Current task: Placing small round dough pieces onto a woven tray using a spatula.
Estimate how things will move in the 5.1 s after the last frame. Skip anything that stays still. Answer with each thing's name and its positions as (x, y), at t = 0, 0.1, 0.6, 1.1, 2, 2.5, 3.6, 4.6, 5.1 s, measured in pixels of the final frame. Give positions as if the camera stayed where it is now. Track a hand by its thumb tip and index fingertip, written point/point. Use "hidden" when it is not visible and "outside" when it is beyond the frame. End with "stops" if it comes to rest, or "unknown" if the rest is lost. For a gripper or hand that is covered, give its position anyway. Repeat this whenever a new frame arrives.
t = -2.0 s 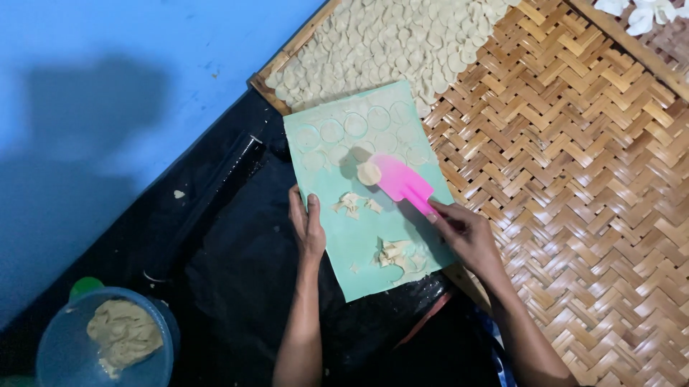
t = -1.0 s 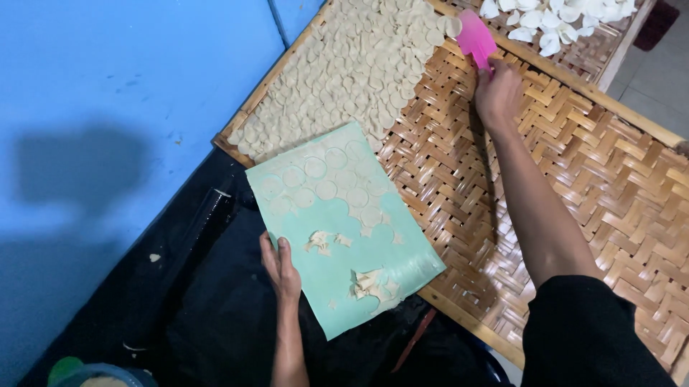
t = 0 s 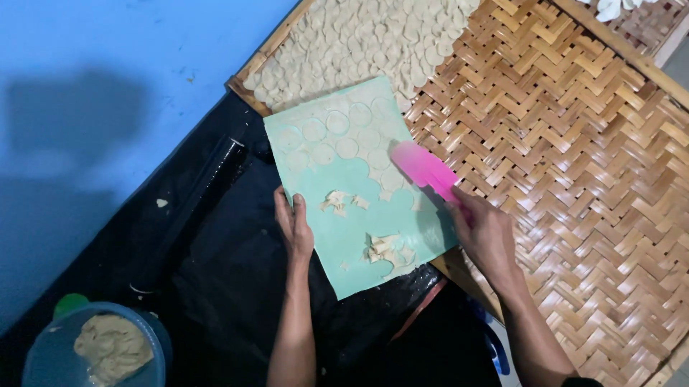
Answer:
pink spatula: (425, 170) (433, 178) (434, 189) (429, 189) (420, 195) (431, 180) (550, 2) (421, 168) (415, 168)
round dough piece: (392, 180) (392, 180) (392, 180) (392, 180) (385, 186) (397, 168) outside hidden hidden
right hand: (450, 208)/(453, 190) (458, 213)/(463, 195) (460, 227)/(462, 208) (456, 223)/(460, 209) (454, 224)/(452, 207) (461, 217)/(454, 204) (555, 46)/(562, 28) (447, 202)/(448, 184) (442, 198)/(443, 186)

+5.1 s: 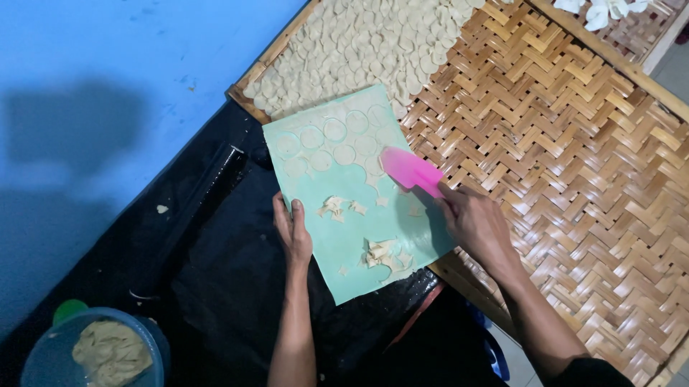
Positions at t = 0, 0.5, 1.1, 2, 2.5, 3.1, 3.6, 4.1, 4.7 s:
pink spatula: (412, 171) (409, 172) (411, 170) (406, 172) (385, 180) (393, 184) (385, 191) (382, 190) (440, 132)
round dough piece: (375, 166) (375, 166) (375, 166) (376, 162) (353, 170) (352, 177) (351, 179) (349, 179) (412, 109)
right hand: (439, 200)/(440, 188) (436, 200)/(437, 187) (435, 201)/(437, 186) (440, 207)/(435, 195) (421, 219)/(414, 199) (422, 234)/(417, 200) (415, 234)/(410, 204) (412, 225)/(409, 206) (456, 175)/(460, 158)

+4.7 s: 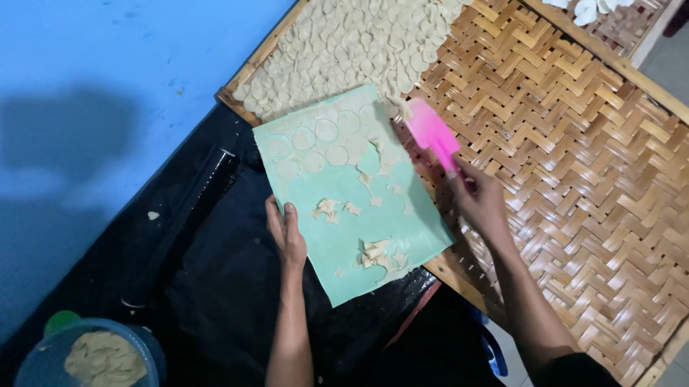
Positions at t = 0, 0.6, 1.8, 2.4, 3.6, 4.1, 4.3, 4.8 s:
pink spatula: (433, 132) (485, 86) (420, 47) (411, 89) (367, 161) (383, 160) (436, 115) (518, 31)
round dough piece: (405, 110) (429, 57) hidden hidden hidden hidden hidden hidden
round dough piece: (337, 156) (337, 156) (337, 156) (337, 156) (336, 156) (349, 150) (404, 95) (500, 4)
right hand: (450, 175)/(453, 158) (476, 131)/(486, 128) (409, 95)/(423, 89) (429, 127)/(432, 129) (392, 188)/(395, 175) (416, 192)/(412, 179) (461, 158)/(458, 146) (520, 64)/(525, 60)

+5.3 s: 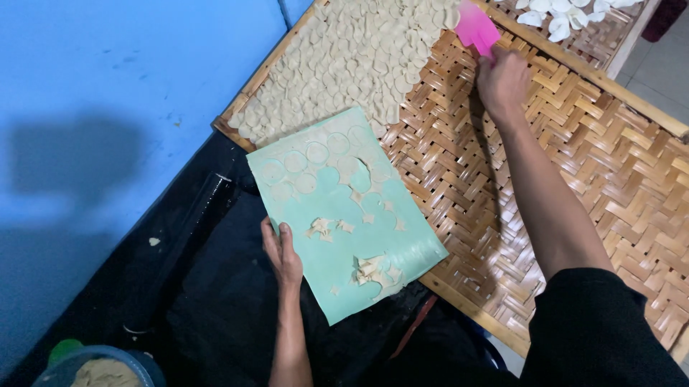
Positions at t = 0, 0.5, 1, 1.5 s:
pink spatula: (477, 29) (480, 22) (380, 142) (339, 177)
right hand: (490, 58)/(490, 49) (495, 61)/(495, 40) (416, 174)/(412, 162) (371, 203)/(368, 186)

